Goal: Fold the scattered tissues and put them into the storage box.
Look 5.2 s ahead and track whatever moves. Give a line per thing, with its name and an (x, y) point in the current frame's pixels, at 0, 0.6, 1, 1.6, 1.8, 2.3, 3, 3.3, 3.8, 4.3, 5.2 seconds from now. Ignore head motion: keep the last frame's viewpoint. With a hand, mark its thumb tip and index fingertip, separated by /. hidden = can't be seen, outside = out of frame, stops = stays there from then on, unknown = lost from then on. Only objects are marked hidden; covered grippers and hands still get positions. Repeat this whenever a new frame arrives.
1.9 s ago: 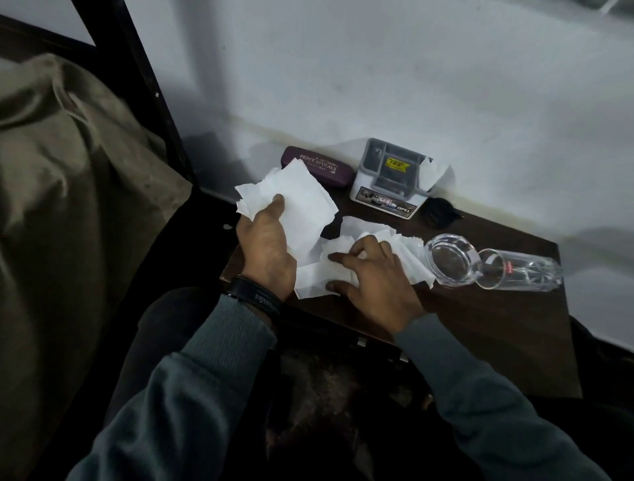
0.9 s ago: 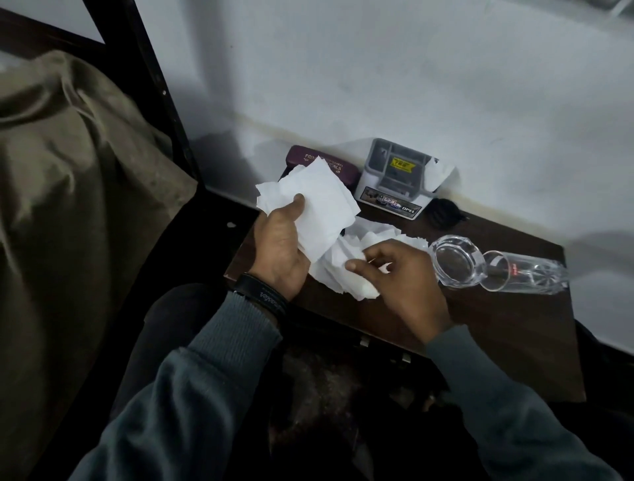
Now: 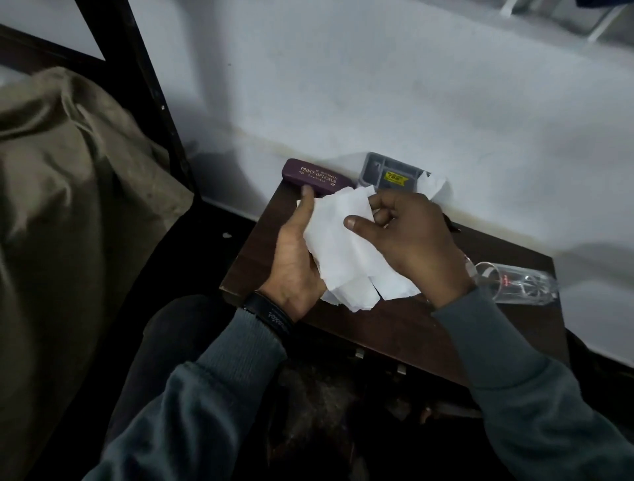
stack of white tissues: (322, 228) (361, 250) (359, 240) (375, 231) (379, 225) (386, 242) (423, 148) (414, 155) (408, 159) stops
stack of white tissues: (355, 297) (355, 297) (355, 297) (355, 297) (355, 297) (355, 297) (355, 297) (355, 297) (355, 297) (343, 272) (391, 216)
left hand: (311, 189)/(355, 205) (333, 203)/(366, 216) (332, 209)/(358, 217) (360, 231)/(364, 215) (368, 233)/(373, 220) (371, 249)/(369, 216) (357, 220)/(358, 215) (353, 219)/(354, 213) (333, 212)/(331, 205) (282, 213)/(283, 202) (332, 213)/(349, 228)
right hand: (347, 219)/(363, 216) (385, 175)/(363, 189) (381, 241)/(386, 221) (384, 242)/(398, 206) (382, 238)/(400, 199) (398, 235)/(427, 195) (427, 143)/(431, 114) (416, 164)/(417, 135) (414, 163)/(425, 136) (336, 300)/(347, 273) (419, 224)/(402, 216)

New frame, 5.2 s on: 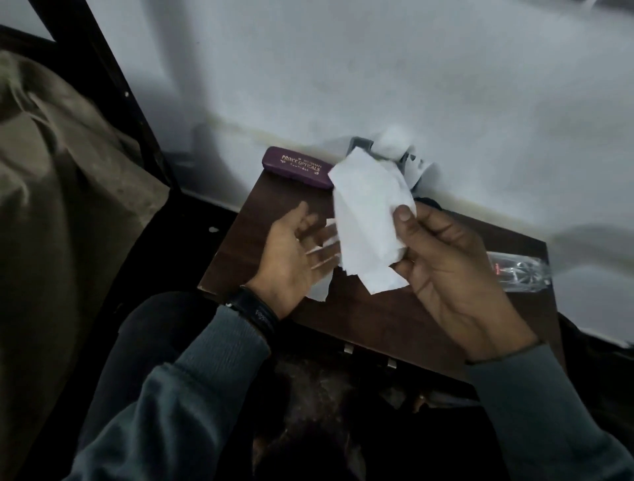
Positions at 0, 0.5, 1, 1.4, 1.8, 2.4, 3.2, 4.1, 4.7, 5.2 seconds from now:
stack of white tissues: (369, 208) (350, 232) (346, 236) (357, 236) (354, 228) (361, 234) (283, 201) (336, 244) (333, 233) (348, 239)
white tissue: (321, 283) (321, 283) (321, 283) (321, 283) (321, 283) (321, 283) (302, 266) (349, 167) (340, 227) hidden
left hand: (311, 205)/(331, 220) (331, 194)/(361, 206) (336, 213)/(352, 211) (341, 228)/(351, 218) (318, 187)/(366, 207) (344, 249)/(354, 222) (266, 188)/(276, 177) (317, 208)/(349, 213) (331, 208)/(353, 213) (340, 228)/(344, 216)
right hand: (400, 215)/(383, 207) (379, 231)/(369, 224) (385, 238)/(377, 236) (408, 223)/(401, 229) (340, 231)/(339, 234) (399, 212)/(404, 206) (292, 321)/(298, 281) (365, 210)/(357, 202) (344, 263)/(349, 249) (377, 232)/(386, 217)

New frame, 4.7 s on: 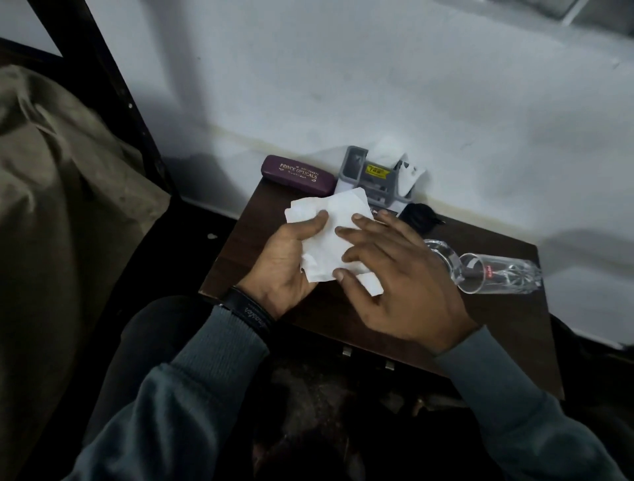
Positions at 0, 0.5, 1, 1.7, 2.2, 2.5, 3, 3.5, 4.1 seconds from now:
stack of white tissues: (332, 236) (346, 242) (327, 235) (352, 239) (368, 197) (367, 143) (354, 148) (357, 161) (357, 161)
left hand: (330, 213)/(350, 217) (338, 231)/(342, 221) (310, 203)/(341, 217) (357, 235)/(350, 213) (340, 228)/(314, 205) (324, 226)/(310, 209) (323, 218)/(312, 209) (315, 216)/(308, 208) (312, 221)/(304, 211)
right hand: (343, 265)/(347, 252) (374, 235)/(382, 221) (327, 243)/(354, 183) (357, 232)/(374, 198) (377, 199)/(393, 153) (384, 137)/(412, 92) (363, 159)/(390, 115) (391, 182)/(404, 160) (341, 305)/(344, 281)

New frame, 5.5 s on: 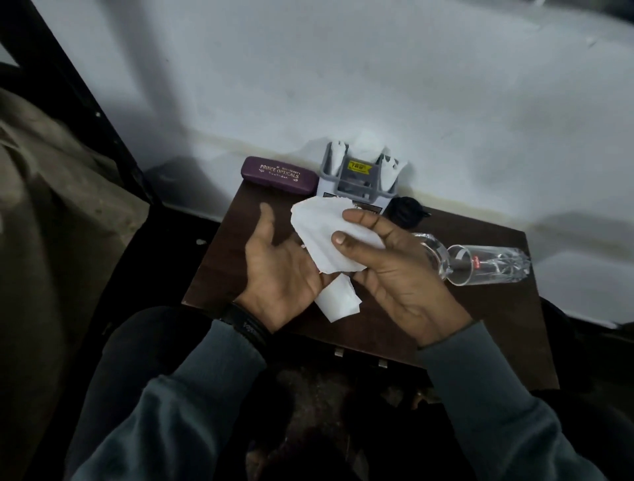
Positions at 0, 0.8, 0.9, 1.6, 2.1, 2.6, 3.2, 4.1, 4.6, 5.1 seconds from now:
stack of white tissues: (332, 233) (271, 229) (269, 228) (280, 230) (279, 232) (290, 238) (288, 226) (262, 224) (263, 226) (275, 231)
white tissue: hidden (323, 279) (323, 280) (324, 282) (332, 278) (342, 214) (298, 218) hidden hidden hidden
white tissue: hidden hidden hidden hidden hidden (341, 281) (336, 278) (332, 275) (332, 278) (357, 256)
left hand: (269, 202)/(334, 218) (233, 199)/(278, 194) (224, 198)/(274, 192) (255, 210)/(281, 201) (258, 212)/(281, 202) (264, 210)/(292, 210) (287, 213)/(314, 229) (250, 214)/(257, 206) (253, 216)/(258, 207) (268, 220)/(270, 213)
right hand: (334, 243)/(339, 219) (321, 297)/(338, 279) (320, 300)/(338, 282) (327, 297)/(337, 287) (345, 282)/(346, 277) (364, 225)/(366, 228) (280, 258)/(283, 229) (329, 270)/(336, 252) (323, 267)/(325, 265) (352, 233)/(365, 210)

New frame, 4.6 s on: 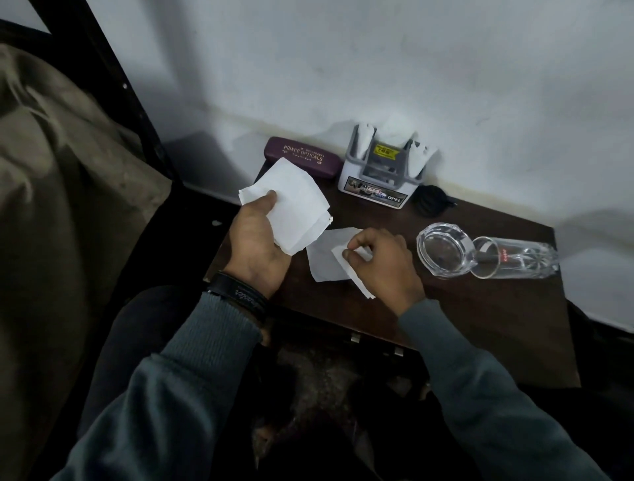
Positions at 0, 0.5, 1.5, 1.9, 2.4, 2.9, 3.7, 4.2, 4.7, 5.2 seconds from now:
stack of white tissues: (290, 205) (302, 212) (324, 211) (318, 211) (320, 215) (335, 216) (324, 213) (316, 215) (320, 215) (332, 220)
white tissue: (354, 264) (383, 242) (336, 206) (328, 208) (325, 210) (338, 210) hidden hidden hidden hidden
white tissue: hidden (367, 295) (367, 295) (367, 295) (367, 295) (367, 295) (363, 297) (377, 289) (334, 204) (333, 216)
left hand: (279, 195)/(283, 187) (294, 200)/(297, 193) (301, 174)/(333, 174) (267, 166)/(335, 171) (272, 172)/(335, 185) (272, 172)/(340, 178) (313, 193)/(319, 183) (303, 195)/(310, 188) (312, 196)/(335, 193) (278, 174)/(333, 179)
right hand: (344, 252)/(347, 250) (380, 218)/(395, 195) (346, 192)/(369, 178) (338, 202)/(349, 194) (338, 188)/(345, 188) (361, 183)/(368, 184) (366, 280)/(386, 270) (377, 276)/(391, 255) (327, 203)/(337, 159) (384, 187)/(399, 165)

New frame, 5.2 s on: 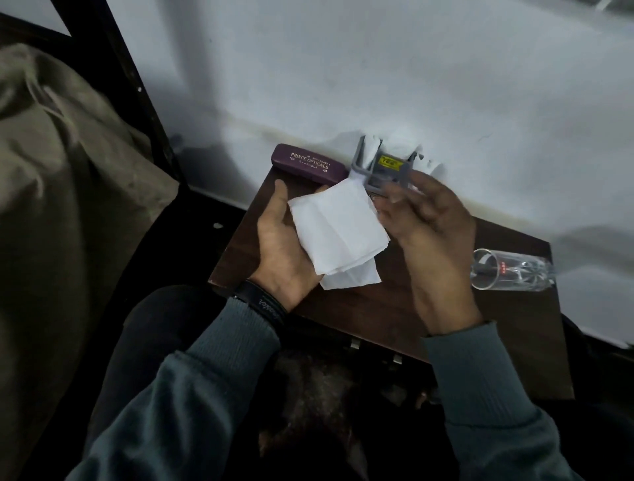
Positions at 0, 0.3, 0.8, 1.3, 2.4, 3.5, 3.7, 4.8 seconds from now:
stack of white tissues: (338, 227) (343, 230) (325, 215) (309, 217) (348, 236) (351, 221) (353, 222) (407, 176)
white tissue: (352, 276) (352, 276) (352, 276) (351, 267) (348, 237) hidden hidden hidden
left hand: (287, 180)/(340, 187) (314, 180)/(343, 180) (312, 192)/(316, 177) (272, 182)/(300, 178) (337, 211)/(353, 206) (337, 216)/(356, 215) (350, 211)/(362, 213) (362, 231)/(337, 202)
right hand: (390, 198)/(405, 177) (349, 234)/(361, 213) (366, 254)/(372, 244) (365, 269)/(358, 271) (395, 208)/(402, 191) (353, 234)/(354, 228) (345, 243)/(350, 224) (414, 181)/(425, 142)

